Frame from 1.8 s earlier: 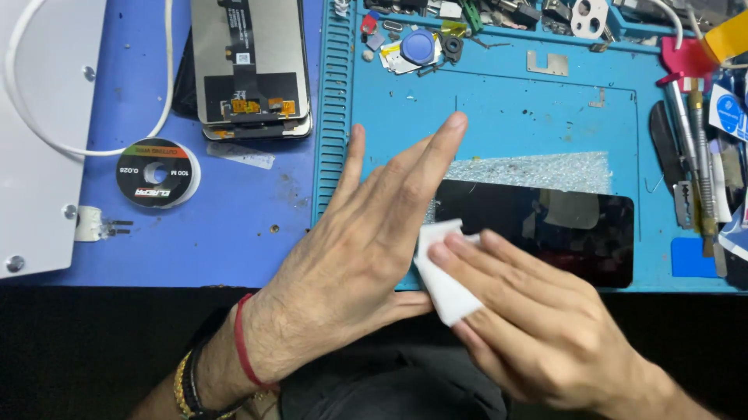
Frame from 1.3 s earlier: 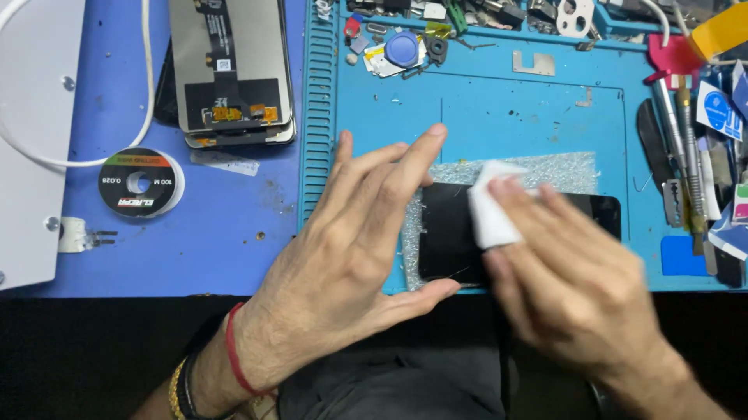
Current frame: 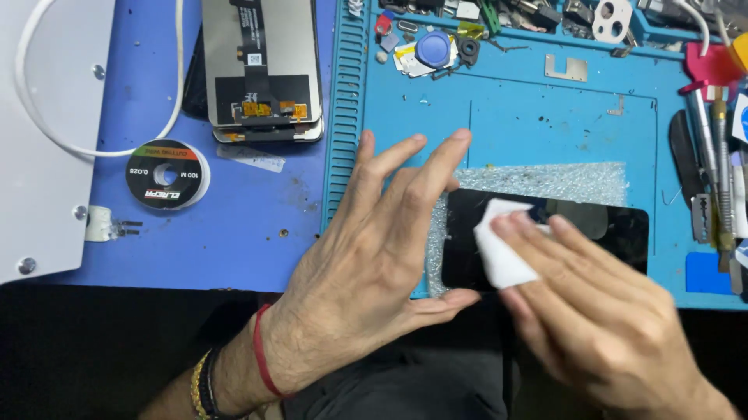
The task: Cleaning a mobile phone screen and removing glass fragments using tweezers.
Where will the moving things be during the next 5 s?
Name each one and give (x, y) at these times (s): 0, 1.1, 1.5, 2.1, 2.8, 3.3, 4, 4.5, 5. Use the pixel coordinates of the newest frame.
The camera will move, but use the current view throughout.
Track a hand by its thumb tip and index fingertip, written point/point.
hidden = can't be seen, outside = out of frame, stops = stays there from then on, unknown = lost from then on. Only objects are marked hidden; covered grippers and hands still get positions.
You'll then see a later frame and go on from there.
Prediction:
black cracked phone screen: (546, 245) (540, 259) (558, 255) (574, 258) (600, 263) (602, 261) (590, 257) (648, 271) (653, 270)
white cleaning wipe: (504, 243) (469, 261) (478, 225) (677, 286) (533, 238) (650, 182) (733, 142) outside outside
left hand: (473, 307)/(458, 150) (468, 303)/(456, 147) (462, 303)/(466, 154) (491, 328)/(497, 170) (498, 312)/(493, 164) (507, 307)/(514, 174) (551, 302)/(586, 194) (594, 321)/(632, 167) (597, 319)/(609, 194)
right hand: (502, 281)/(494, 240) (475, 289)/(471, 262) (466, 283)/(465, 259) (625, 315)/(621, 277) (509, 279)/(521, 227) unknown

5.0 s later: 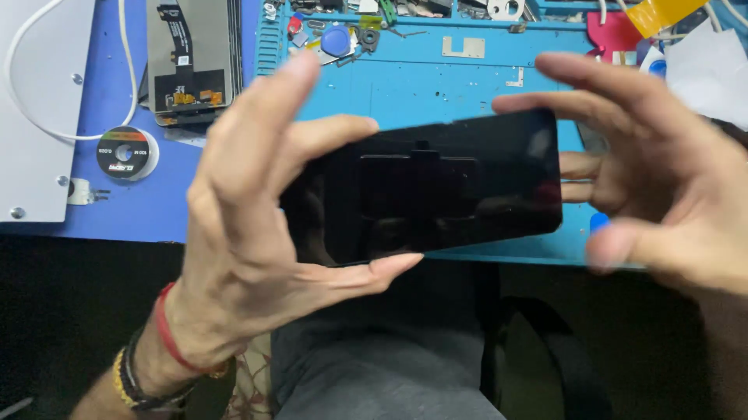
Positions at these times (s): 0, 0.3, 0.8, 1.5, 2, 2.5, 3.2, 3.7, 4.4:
black cracked phone screen: (418, 189) (377, 140) (405, 202) (423, 202) (419, 200) (413, 197) (405, 178) (416, 189) (425, 195)
left hand: (427, 249)/(287, 107) (375, 203)/(202, 13) (391, 289)/(373, 104) (399, 197)/(354, 205) (399, 184)/(385, 203) (357, 180)/(298, 152) (428, 229)/(412, 143) (442, 216)/(455, 195) (445, 240)/(457, 194)
right hand: (586, 256)/(541, 66) (506, 111)/(482, 28) (450, 177)/(458, 118) (478, 181)/(487, 139) (477, 250)/(468, 146) (472, 246)/(454, 145) unknown

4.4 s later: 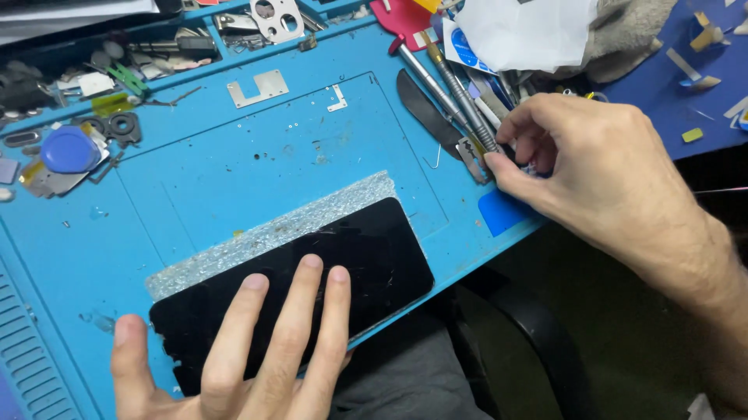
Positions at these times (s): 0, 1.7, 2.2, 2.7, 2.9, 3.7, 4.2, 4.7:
black cracked phone screen: (298, 297) (294, 296) (287, 291) (293, 295) (285, 297) (277, 299) (290, 315) (304, 312)
metal tweezers: hidden hidden hidden hidden hidden hidden (376, 217) (421, 209)
grey rag: (619, 35) (619, 35) (590, 1) outside outside outside hidden hidden
left hand: (349, 339)/(334, 272) (362, 361)/(335, 282) (343, 365)/(327, 277) (355, 366)/(332, 283) (350, 358)/(326, 286) (346, 357)/(319, 287) (324, 345)/(326, 300) (358, 278)/(330, 278)

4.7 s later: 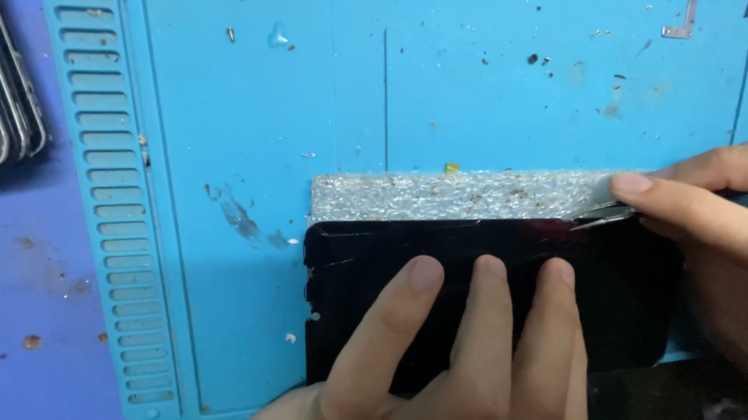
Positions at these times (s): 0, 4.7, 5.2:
right hand: (635, 219)/(632, 192) (656, 207)/(615, 182) (634, 193)/(597, 200)

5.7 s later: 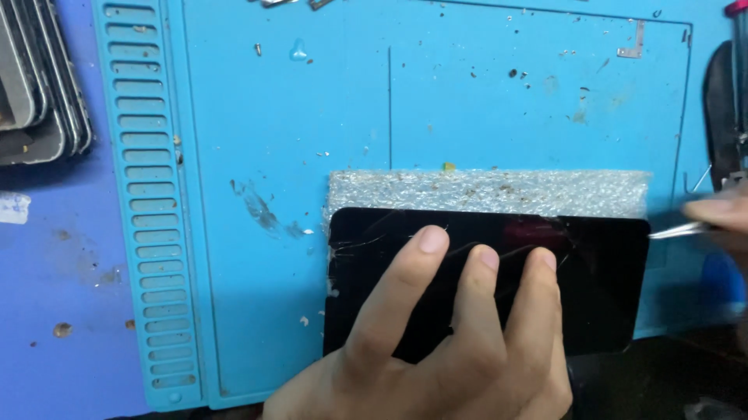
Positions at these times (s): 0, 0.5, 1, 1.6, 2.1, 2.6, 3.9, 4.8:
black cracked phone screen: (485, 283) (502, 294) (509, 294) (492, 285) (493, 287) (497, 284) (493, 281) (492, 278)
metal tweezers: (685, 230) (726, 256) (653, 255) (597, 223) (596, 225) (589, 219) (582, 209) (584, 207)
left hand: (555, 327)/(534, 306) (551, 319)/(567, 302) (575, 332)/(573, 307) (575, 331)/(556, 301) (567, 325)/(555, 295) (567, 340)/(552, 300) (564, 332)/(548, 300) (561, 341)/(546, 295)
right hand: (656, 227)/(621, 214) outside/(744, 225) (703, 266)/(675, 237) (625, 235)/(619, 191) (621, 243)/(622, 194) (612, 240)/(608, 184) (633, 208)/(594, 177) (631, 210)/(601, 171)

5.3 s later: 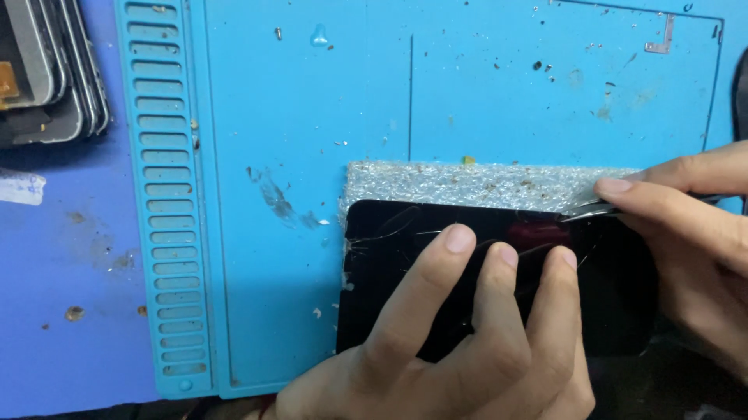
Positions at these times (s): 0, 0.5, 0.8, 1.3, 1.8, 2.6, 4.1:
black cracked phone screen: (498, 282) (501, 285) (502, 283) (509, 284) (512, 289) (515, 286) (509, 288)
metal tweezers: (596, 211) (596, 217) (604, 218) (732, 250) (693, 256) (632, 238) (643, 219)
left hand: (573, 351)/(558, 306) (575, 350)/(560, 309) (575, 359)/(556, 303) (569, 329)/(566, 298) (570, 322)/(576, 301) (583, 327)/(584, 298) (586, 323)/(580, 302)
right hand: (646, 225)/(616, 174) (638, 222)/(610, 186) (660, 210)/(635, 175) (722, 244)/(688, 221) (736, 268)/(718, 242) (683, 257)/(668, 218) (694, 222)/(653, 194)

